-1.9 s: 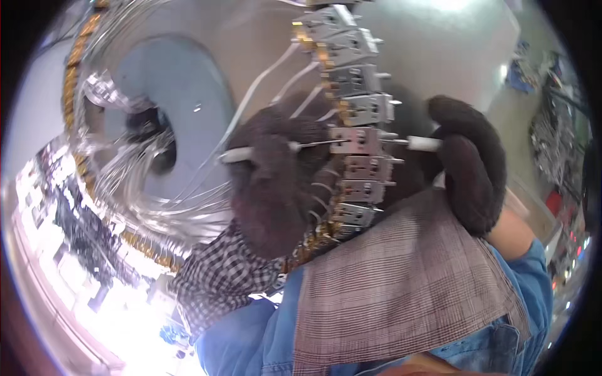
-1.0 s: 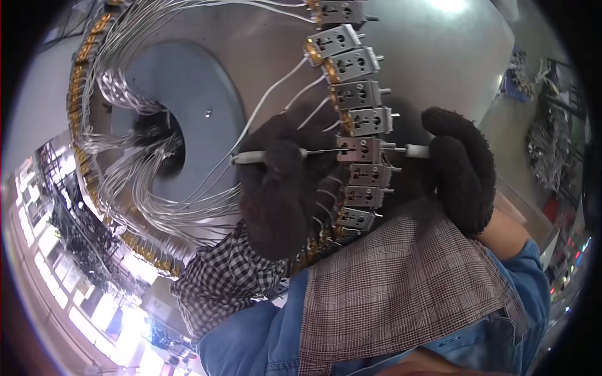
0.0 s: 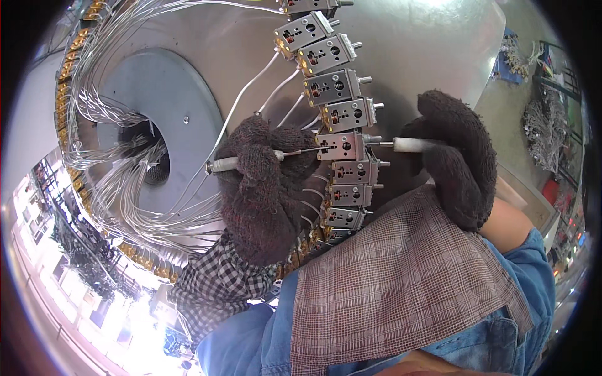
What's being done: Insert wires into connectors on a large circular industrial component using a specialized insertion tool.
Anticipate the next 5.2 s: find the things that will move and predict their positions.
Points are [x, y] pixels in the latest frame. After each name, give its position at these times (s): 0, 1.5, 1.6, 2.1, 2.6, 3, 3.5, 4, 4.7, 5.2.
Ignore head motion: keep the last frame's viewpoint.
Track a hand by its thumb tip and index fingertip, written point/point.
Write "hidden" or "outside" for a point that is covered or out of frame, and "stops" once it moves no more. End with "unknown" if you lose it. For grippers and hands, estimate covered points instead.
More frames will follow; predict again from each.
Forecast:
thin screwdriver with grey handle and metal end cap: [259, 159] [275, 191] [279, 190] [282, 191] [279, 193] [281, 193] [293, 201] [297, 190] [298, 224] [283, 214]
screwdriver with white cylindrical handle: [404, 145] [415, 171] [410, 171] [408, 169] [409, 172] [409, 172] [407, 173] [417, 174] [409, 209] [413, 210]
left hand: [259, 143]/[278, 127] [260, 183]/[284, 158] [277, 180]/[299, 157] [279, 190]/[297, 169] [280, 184]/[295, 170] [289, 187]/[294, 167] [279, 203]/[317, 191] [283, 191]/[304, 171] [310, 219]/[298, 200] [271, 216]/[282, 184]
right hand: [432, 153]/[422, 111] [442, 172]/[435, 133] [437, 171]/[432, 130] [434, 172]/[423, 135] [432, 181]/[422, 147] [441, 164]/[428, 133] [429, 172]/[420, 142] [446, 175]/[434, 136] [425, 205]/[413, 178] [428, 210]/[418, 180]

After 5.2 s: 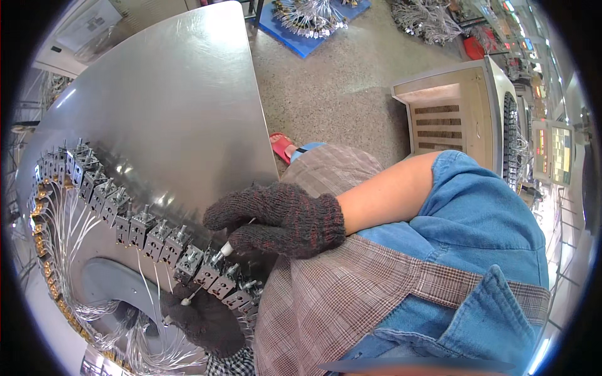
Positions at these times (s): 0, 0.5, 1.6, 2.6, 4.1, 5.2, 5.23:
thin screwdriver with grey handle and metal end cap: [183, 305] [190, 296] [79, 214] [86, 227] [85, 229] [67, 224] [68, 225]
screwdriver with white cylindrical handle: [227, 249] [230, 220] [71, 139] [92, 114] [99, 137] [95, 138] [94, 139]
circular fixture ringed with wired metal connectors: [139, 294] [139, 294] [139, 294] [112, 277] [89, 263] stops
left hand: [171, 309]/[172, 285] [193, 294]/[198, 278] [72, 211]/[74, 197] [77, 224]/[81, 211] [79, 231]/[81, 216] [67, 226]/[66, 202] [67, 227]/[66, 202]
right hand: [238, 239]/[218, 222] [239, 210]/[222, 197] [70, 117]/[73, 124] [87, 103]/[89, 102] [89, 117]/[91, 122] [83, 117]/[88, 122] [82, 118]/[87, 122]

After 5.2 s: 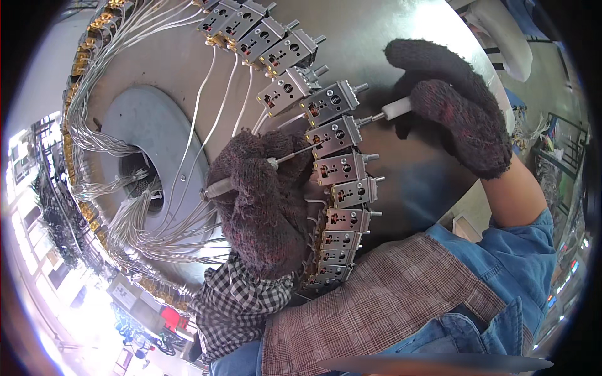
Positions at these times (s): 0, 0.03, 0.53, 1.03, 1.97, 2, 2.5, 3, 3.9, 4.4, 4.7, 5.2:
thin screwdriver with grey handle and metal end cap: [257, 171] [257, 172] [258, 170] [263, 170] [256, 193] [257, 193] [266, 186] [266, 185] [270, 189] [263, 184] stops
screwdriver with white cylindrical handle: [394, 110] [394, 110] [393, 109] [394, 113] [414, 149] [414, 152] [404, 156] [404, 154] [400, 154] stops
left hand: [249, 169]/[282, 127] [249, 170]/[282, 127] [225, 174]/[261, 141] [243, 164]/[282, 136] [235, 187]/[264, 164] [237, 188]/[265, 164] [248, 186]/[265, 158] [249, 189]/[267, 152] [262, 192]/[289, 158] [244, 180]/[273, 161] [243, 182]/[282, 165] [244, 191]/[263, 156]
right hand: [427, 86]/[394, 61] [429, 89]/[395, 59] [432, 87]/[399, 67] [420, 84]/[389, 71] [444, 146]/[426, 100] [443, 149]/[426, 102] [435, 154]/[417, 115] [437, 162]/[419, 123] [425, 150]/[407, 125] [434, 148]/[410, 113] stops

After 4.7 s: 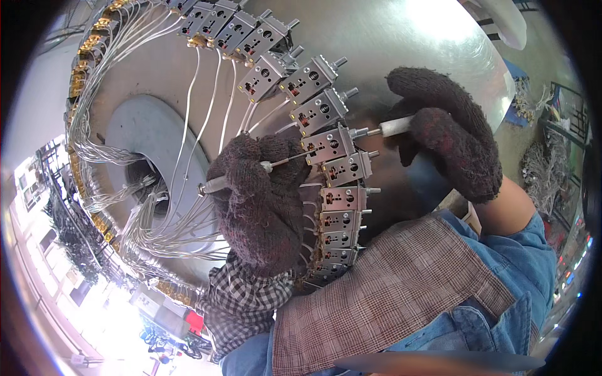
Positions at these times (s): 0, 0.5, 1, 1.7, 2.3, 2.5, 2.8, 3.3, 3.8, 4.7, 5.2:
thin screwdriver with grey handle and metal end cap: [251, 172] [250, 173] [250, 172] [251, 176] [263, 192] [270, 191] [263, 182] [262, 191] [268, 192] [272, 193] [265, 195]
screwdriver with white cylindrical handle: [391, 127] [388, 127] [391, 127] [385, 126] [408, 150] [401, 153] [389, 156] [392, 150] stops
left hand: [228, 170]/[268, 150] [233, 179]/[249, 144] [233, 177]/[248, 143] [238, 177]/[255, 145] [247, 199]/[265, 158] [242, 204]/[271, 156] [241, 189]/[270, 152] [242, 200]/[256, 160] [256, 201]/[267, 161] [257, 210]/[271, 165] [249, 209]/[267, 163]
right hand: [425, 115]/[398, 83] [425, 114]/[397, 84] [420, 117]/[395, 84] [416, 110]/[392, 91] [438, 141]/[418, 104] [434, 139]/[413, 106] [416, 146]/[397, 117] [412, 153]/[405, 115] [410, 159]/[399, 120] [411, 150]/[392, 119] [422, 137]/[396, 111]

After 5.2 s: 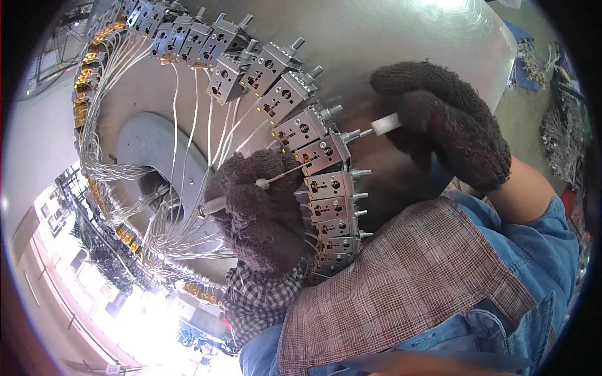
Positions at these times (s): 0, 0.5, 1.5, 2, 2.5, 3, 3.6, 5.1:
thin screwdriver with grey handle and metal end cap: [250, 190] [254, 189] [250, 206] [266, 210] [260, 201] [260, 195] hidden [261, 199]
screwdriver with white cylindrical handle: [383, 125] [387, 125] [406, 129] [398, 176] stops
circular fixture ringed with wired metal connectors: [197, 182] [197, 182] [203, 188] [214, 208] stops
left hand: [236, 205]/[248, 158] [232, 201]/[249, 154] [231, 215]/[238, 171] [250, 219]/[269, 175] [243, 206]/[260, 172] [239, 198]/[252, 160] unknown
right hand: [414, 107]/[386, 84] [418, 110]/[390, 79] [437, 126]/[413, 89] [428, 184]/[426, 127] [420, 193]/[415, 134] [425, 177]/[413, 136] [432, 170]/[415, 131] [433, 175]/[418, 127]

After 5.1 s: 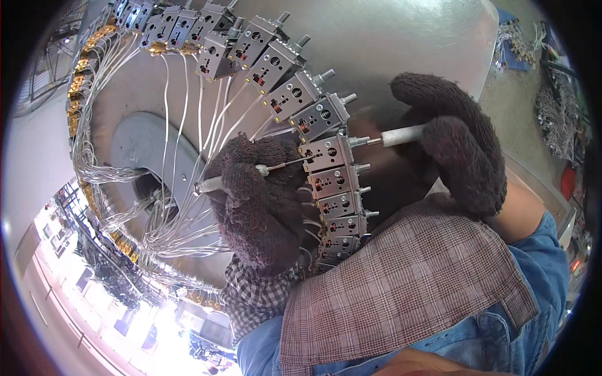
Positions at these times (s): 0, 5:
screwdriver with white cylindrical handle: [393, 137] [392, 165]
right hand: [432, 134]/[408, 90] [417, 161]/[402, 127]

